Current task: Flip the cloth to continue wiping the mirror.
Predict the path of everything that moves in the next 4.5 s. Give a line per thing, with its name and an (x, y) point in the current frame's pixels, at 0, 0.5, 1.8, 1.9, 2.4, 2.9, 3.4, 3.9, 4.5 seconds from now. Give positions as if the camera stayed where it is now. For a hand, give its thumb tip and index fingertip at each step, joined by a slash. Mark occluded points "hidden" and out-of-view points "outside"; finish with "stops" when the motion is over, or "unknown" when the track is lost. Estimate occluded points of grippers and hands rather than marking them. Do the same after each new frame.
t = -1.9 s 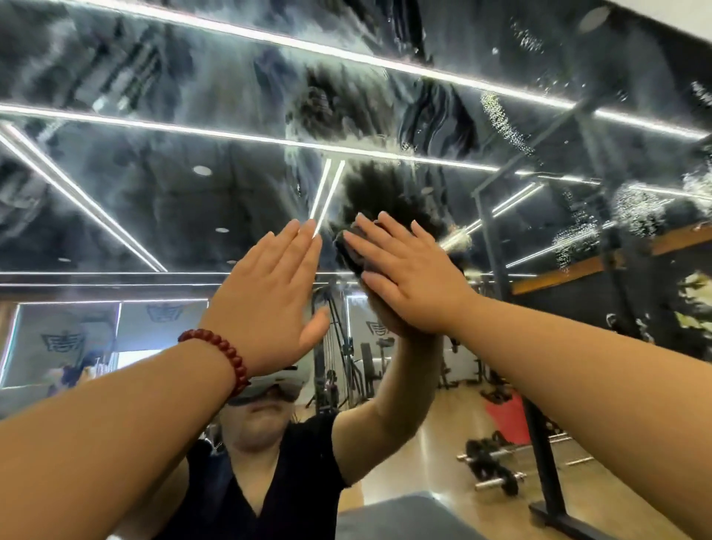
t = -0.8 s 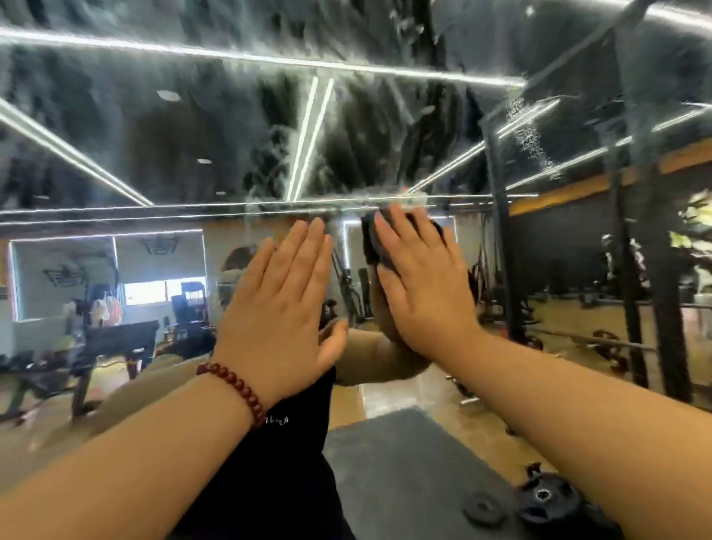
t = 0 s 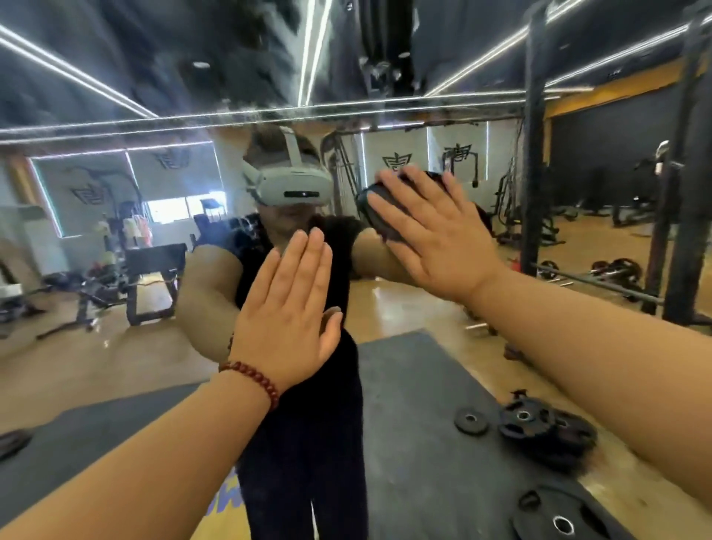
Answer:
dark gray cloth: (406, 207) (397, 95) outside outside outside outside outside outside outside
left hand: (332, 302)/(319, 239) (323, 261)/(309, 193) (218, 8)/outside (216, 6)/outside outside outside outside outside outside
right hand: (388, 229)/(373, 181) (375, 111)/(377, 49) outside outside outside outside outside outside outside

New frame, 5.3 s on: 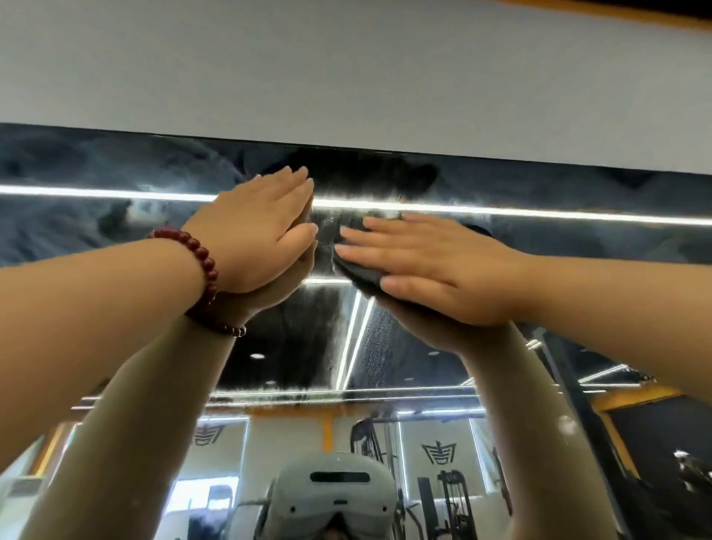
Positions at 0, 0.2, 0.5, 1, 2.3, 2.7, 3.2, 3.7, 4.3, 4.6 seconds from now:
dark gray cloth: (389, 265) (443, 213) (392, 262) (379, 260) (430, 398) (425, 345) (466, 359) (479, 441) outside outside
left hand: (315, 223)/(315, 174) (322, 232)/(334, 192) (316, 225)/(330, 195) (291, 293)/(320, 227) (324, 384)/(324, 309) (324, 391)/(322, 318) outside/(339, 417) outside/(348, 524) outside outside
right hand: (378, 278)/(337, 238) (409, 181)/(389, 152) (376, 269)/(339, 228) (362, 250)/(336, 212) (419, 466)/(352, 408) (392, 382)/(342, 327) (409, 383)/(373, 319) (422, 489)/(380, 394) outside outside/(487, 530)

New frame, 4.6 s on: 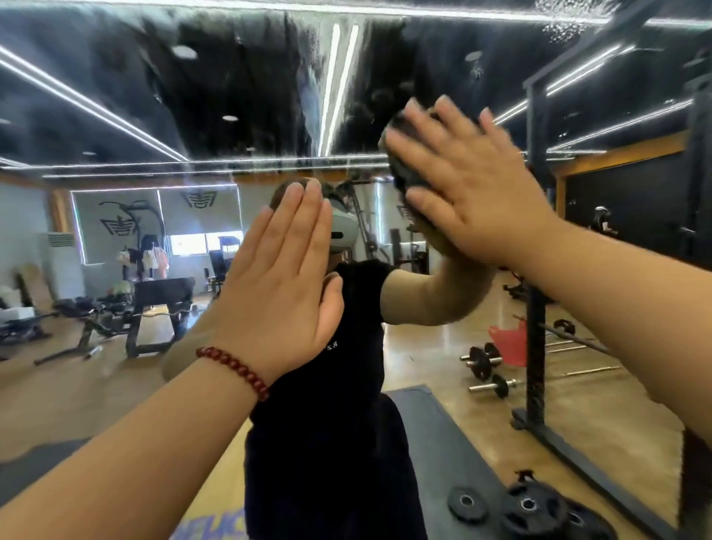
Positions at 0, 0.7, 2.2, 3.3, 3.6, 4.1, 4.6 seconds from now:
dark gray cloth: (428, 163) (439, 258) (421, 321) (420, 414) (439, 536) outside outside
left hand: (335, 269)/(316, 196) (349, 314)/(333, 250) (355, 396)/(346, 338) (365, 489)/(355, 436) (368, 535)/(360, 478) outside/(362, 504) outside/(373, 531)
right hand: (409, 186)/(392, 130) (403, 285)/(396, 230) (387, 340)/(380, 291) (387, 432)/(385, 385) outside/(394, 518) outside outside

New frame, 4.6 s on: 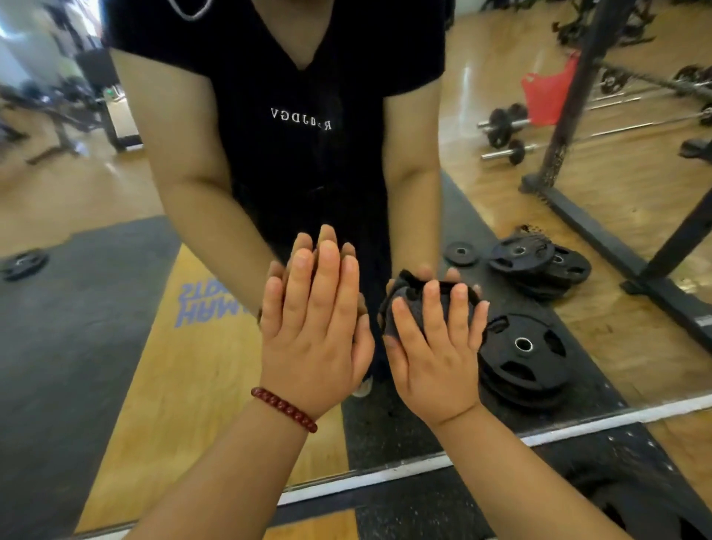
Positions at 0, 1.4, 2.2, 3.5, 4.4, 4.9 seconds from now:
dark gray cloth: (428, 310) (425, 366) (407, 386) (409, 442) (439, 445) (443, 445)
left hand: (361, 304)/(345, 246) (370, 375)/(378, 342) (366, 401)/(367, 382) (374, 428)/(371, 412) (391, 436)/(390, 426) (395, 436)/(392, 423)
right hand: (387, 327)/(397, 284) (404, 371)/(434, 348) (381, 390)/(388, 366) (398, 441)/(415, 427) (439, 447)/(462, 441) (451, 448)/(468, 447)

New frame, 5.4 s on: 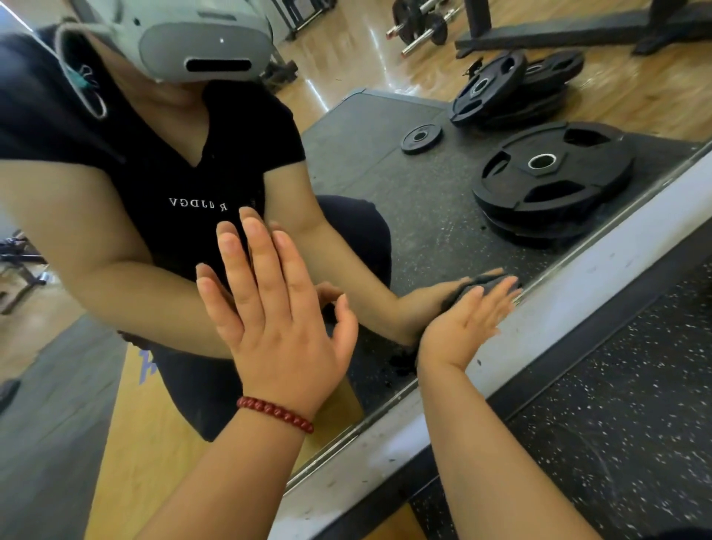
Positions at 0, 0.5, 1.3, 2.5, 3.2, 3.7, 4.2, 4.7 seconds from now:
dark gray cloth: (473, 295) (474, 267) (487, 216) (418, 147) (334, 118) outside hidden hidden
left hand: (335, 285)/(268, 225) (347, 301)/(293, 230) (348, 230)/(303, 144) (230, 186)/(171, 56) (133, 127)/outside (133, 129)/outside outside unknown
right hand: (482, 288)/(514, 276) (489, 257)/(525, 243) (491, 211)/(531, 182) (401, 151)/(454, 90) (286, 172)/(242, 70) outside unknown

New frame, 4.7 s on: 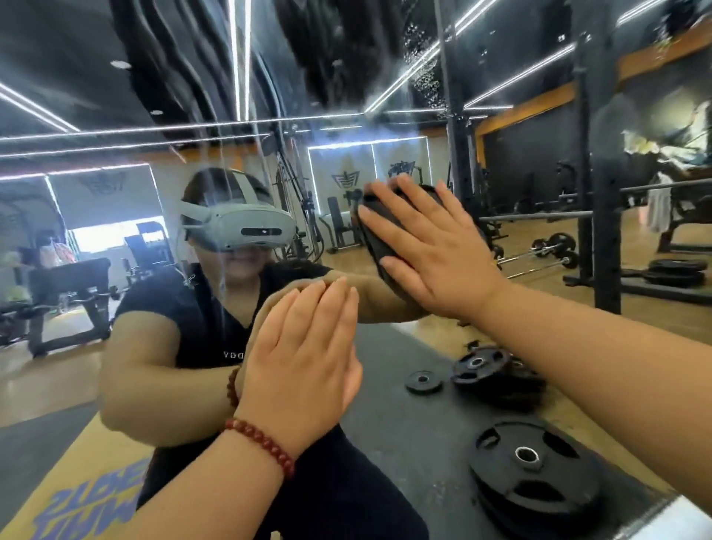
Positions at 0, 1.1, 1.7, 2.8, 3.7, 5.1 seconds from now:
dark gray cloth: (406, 232) (371, 82) (355, 72) outside outside outside
left hand: (345, 340)/(336, 284) (317, 171)/(280, 95) (290, 95)/outside outside outside outside
right hand: (383, 251)/(366, 201) (347, 101)/(325, 33) (327, 96)/(299, 28) outside outside outside

